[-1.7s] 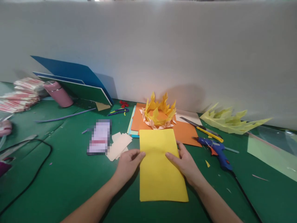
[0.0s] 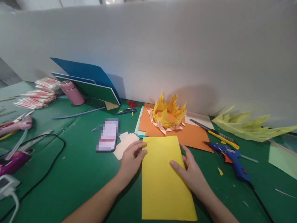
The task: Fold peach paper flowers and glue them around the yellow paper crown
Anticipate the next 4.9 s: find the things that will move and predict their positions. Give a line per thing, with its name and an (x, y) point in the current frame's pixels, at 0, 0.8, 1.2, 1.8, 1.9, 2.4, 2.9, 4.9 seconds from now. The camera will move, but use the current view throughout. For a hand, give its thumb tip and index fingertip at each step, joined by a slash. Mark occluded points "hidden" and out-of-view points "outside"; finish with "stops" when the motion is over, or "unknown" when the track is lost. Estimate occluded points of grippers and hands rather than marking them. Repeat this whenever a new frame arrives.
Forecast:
yellow paper sheet: (165, 177) (162, 176) (158, 174) (158, 173) (157, 173) (156, 172) (156, 172) (149, 164)
left hand: (145, 150)/(147, 146) (143, 149)/(146, 145) (140, 148)/(145, 144) (140, 148)/(144, 145) (139, 148)/(144, 144) (158, 159)/(169, 151) (162, 159)/(170, 151) (159, 148)/(163, 149)
right hand: (172, 158)/(178, 144) (171, 159)/(177, 143) (165, 166)/(155, 158) (165, 166)/(158, 152) (165, 166)/(158, 152) (166, 165)/(161, 156) (168, 166)/(166, 168) unknown

